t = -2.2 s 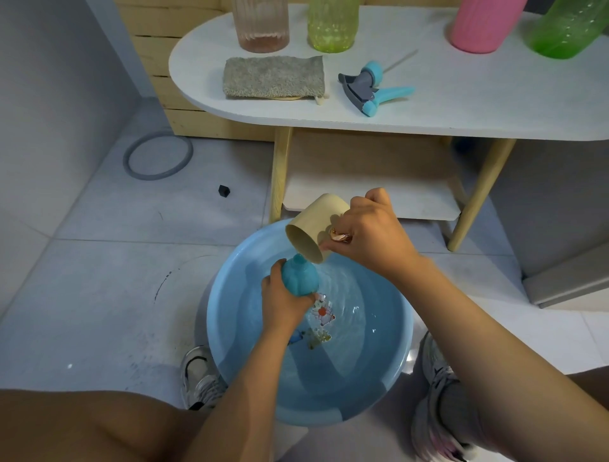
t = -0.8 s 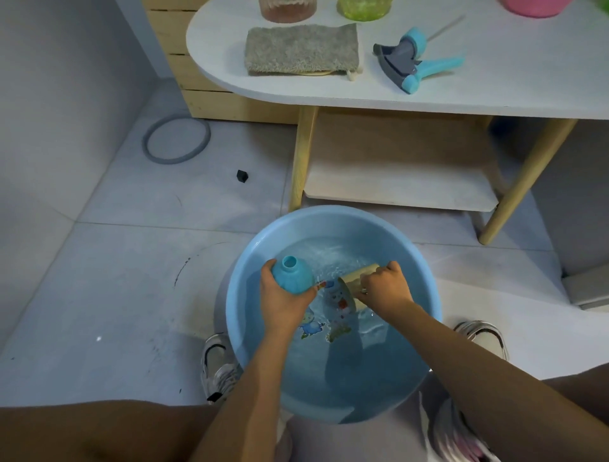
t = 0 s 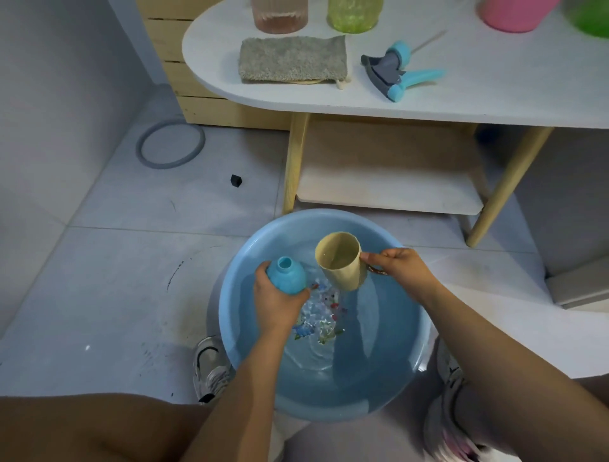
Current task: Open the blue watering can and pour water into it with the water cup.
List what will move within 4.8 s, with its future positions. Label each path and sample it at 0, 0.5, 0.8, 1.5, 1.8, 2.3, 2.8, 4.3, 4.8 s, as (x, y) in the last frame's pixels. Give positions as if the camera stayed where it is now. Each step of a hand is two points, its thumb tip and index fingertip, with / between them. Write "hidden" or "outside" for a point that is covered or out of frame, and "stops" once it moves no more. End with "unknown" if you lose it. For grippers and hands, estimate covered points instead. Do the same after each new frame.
blue spray bottle body: (287, 275) (307, 274) (309, 274) (309, 274) (309, 273) (309, 274) (310, 274) (308, 274) (298, 281)
beige cup with ring handle: (342, 260) (345, 236) (339, 235) (337, 228) (338, 226) (338, 224) (335, 227) (349, 223) (358, 285)
left hand: (311, 287)/(273, 261) (328, 287)/(296, 257) (332, 285)/(297, 255) (332, 287)/(300, 256) (332, 287)/(301, 257) (331, 289)/(299, 259) (331, 287)/(299, 257) (330, 286)/(297, 257) (321, 294)/(286, 263)
right hand: (359, 255)/(389, 265) (357, 232)/(394, 246) (348, 232)/(381, 241) (345, 229)/(374, 235) (345, 227)/(372, 234) (345, 225)/(369, 232) (341, 231)/(365, 239) (356, 233)/(374, 246) (370, 291)/(370, 302)

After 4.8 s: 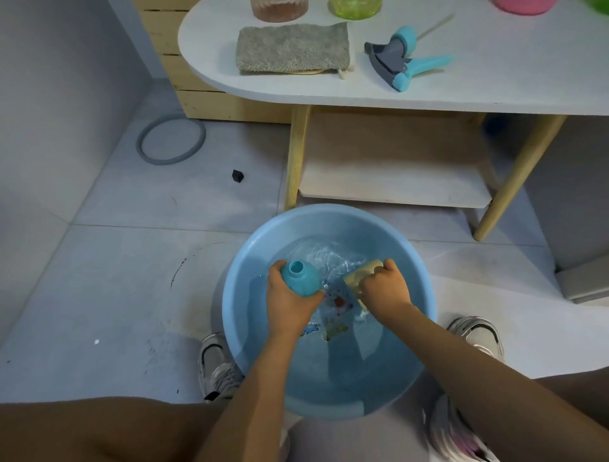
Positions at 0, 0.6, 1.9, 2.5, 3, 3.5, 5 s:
beige cup with ring handle: (363, 282) (353, 278) (339, 237) (340, 230) (337, 228) (331, 226) (362, 257)
left hand: (325, 291)/(289, 260) (318, 288)/(283, 259) (333, 288)/(300, 258) (331, 289)/(299, 258) (332, 289)/(301, 259) stops
right hand: (375, 287)/(375, 299) (363, 271)/(393, 277) (343, 232)/(376, 238) (343, 227)/(371, 235) (344, 231)/(369, 239) (340, 236)/(364, 242) (383, 275)/(384, 282)

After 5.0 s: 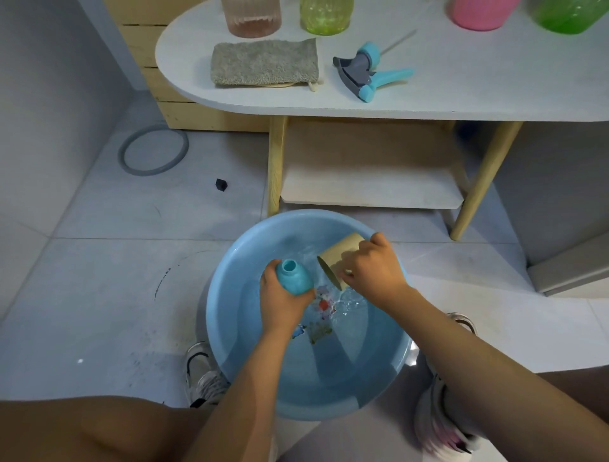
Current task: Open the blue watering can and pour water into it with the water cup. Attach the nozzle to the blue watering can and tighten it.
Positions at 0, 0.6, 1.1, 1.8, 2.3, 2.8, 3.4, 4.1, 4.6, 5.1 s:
blue spray bottle body: (294, 277) (284, 240) (306, 139) (395, 52) (350, 66) (297, 103) (303, 106) (313, 123) (337, 106) (379, 47)
beige cup with ring handle: (342, 259) (354, 239) (422, 113) (547, 2) outside stops
gray and blue spray nozzle: (363, 72) (363, 72) (363, 72) (363, 72) (363, 72) (353, 74) outside outside outside outside
left hand: (316, 290)/(287, 263) (308, 259)/(277, 218) (340, 148)/(301, 79) (431, 57)/outside (384, 71)/(345, 10) (328, 109)/(288, 55) (335, 112)/(295, 54) (341, 127)/(311, 72) (368, 107)/(334, 53) (414, 36)/outside
right hand: (362, 276)/(362, 283) (365, 221)/(394, 243) (482, 69)/(510, 111) (560, 26)/(540, 67) (464, 17)/outside (349, 95)/(361, 64) outside outside outside outside

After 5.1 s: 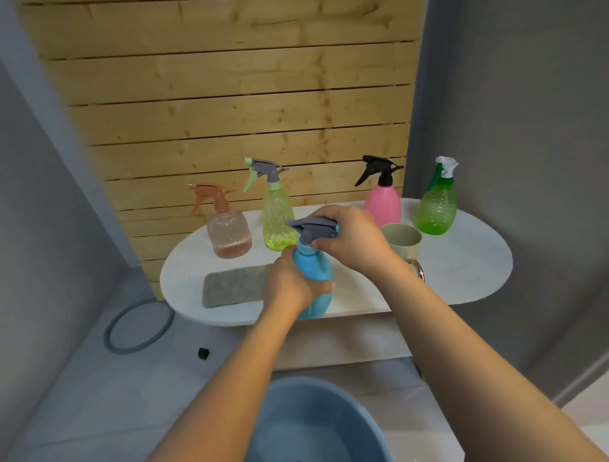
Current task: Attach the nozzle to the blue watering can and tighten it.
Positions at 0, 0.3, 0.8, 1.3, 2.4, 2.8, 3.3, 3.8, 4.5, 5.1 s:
gray and blue spray nozzle: (313, 230) (321, 222) (321, 222) (312, 230) (315, 215) (321, 217) (325, 223) (324, 226) (319, 229) (317, 229)
left hand: (332, 279)/(304, 251) (340, 268)/(312, 250) (327, 236)/(308, 229) (323, 238)/(311, 227) (315, 263)/(300, 234) (322, 267)/(305, 241) (324, 269)/(305, 242) (324, 270)/(307, 243) (328, 269)/(309, 240) (329, 275)/(313, 243)
right hand: (316, 241)/(305, 225) (316, 234)/(326, 218) (330, 203)/(322, 225) (323, 246)/(317, 234) (311, 237)/(310, 228) (307, 238)/(308, 236) (317, 246)/(315, 237) (334, 237)/(323, 238) (314, 242)/(308, 231) (313, 245)/(308, 230)

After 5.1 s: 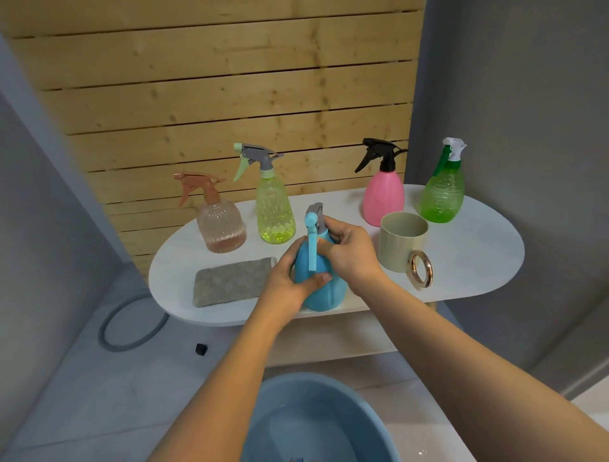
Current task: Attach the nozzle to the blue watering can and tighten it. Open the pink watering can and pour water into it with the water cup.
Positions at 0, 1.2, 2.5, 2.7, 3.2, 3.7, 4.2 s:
blue spray bottle body: (320, 275) (326, 214) (327, 207) stops
gray and blue spray nozzle: (315, 221) (318, 169) (319, 161) stops
pink spray bottle body: (383, 198) (383, 198) (384, 197) (388, 180) (338, 221) (322, 335) (336, 325)
black spray nozzle: (381, 152) (381, 152) (377, 155) (389, 130) (317, 128) (245, 303) (260, 312)
left hand: (329, 271)/(311, 235) (314, 216)/(321, 210) (372, 196)/(375, 179) (373, 180)/(379, 153) (305, 217)/(310, 177) (230, 293)/(229, 282) (239, 329)/(252, 299)
right hand: (310, 238)/(305, 222) (333, 222)/(344, 219) (381, 185)/(394, 173) (389, 165)/(403, 153) (316, 223)/(351, 168) (305, 357)/(296, 286) (328, 351)/(307, 280)

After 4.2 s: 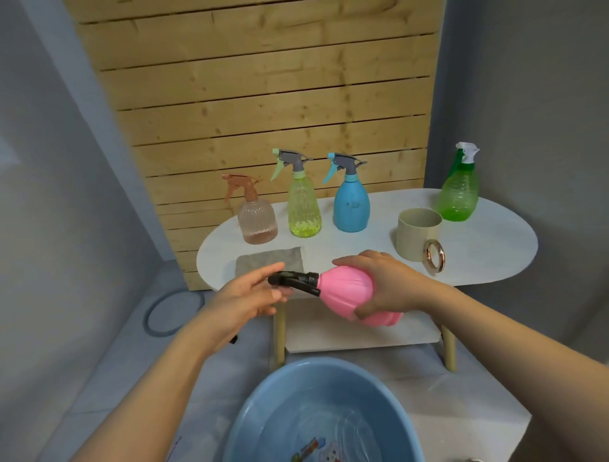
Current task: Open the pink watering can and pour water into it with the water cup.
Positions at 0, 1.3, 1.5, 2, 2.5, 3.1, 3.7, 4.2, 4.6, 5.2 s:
beige cup with ring handle: (418, 234) (418, 234) (418, 234) (418, 234) (416, 233) (396, 241) (342, 370) (337, 425) (337, 435) (328, 434)
pink spray bottle body: (358, 295) (376, 283) (378, 279) (365, 267) (353, 265) (327, 284) (275, 421) (286, 441) (285, 441) (274, 435)
black spray nozzle: (294, 282) (308, 274) (327, 267) hidden hidden (339, 263) stops
left hand: (279, 289)/(289, 266) (297, 272)/(294, 272) (321, 274)/(320, 275) (338, 239)/(353, 246) (369, 272)/(343, 241) (342, 291)/(309, 261) (293, 423)/(256, 402) (310, 444)/(271, 426) (310, 443)/(269, 429) (298, 437)/(256, 424)
right hand: (350, 314)/(333, 258) (357, 283)/(373, 245) (360, 279)/(377, 242) (357, 262)/(364, 231) (413, 236)/(419, 230) (418, 243)/(411, 257) (352, 349)/(367, 375) (337, 413)/(347, 426) (349, 441)/(344, 440) (344, 426)/(351, 435)

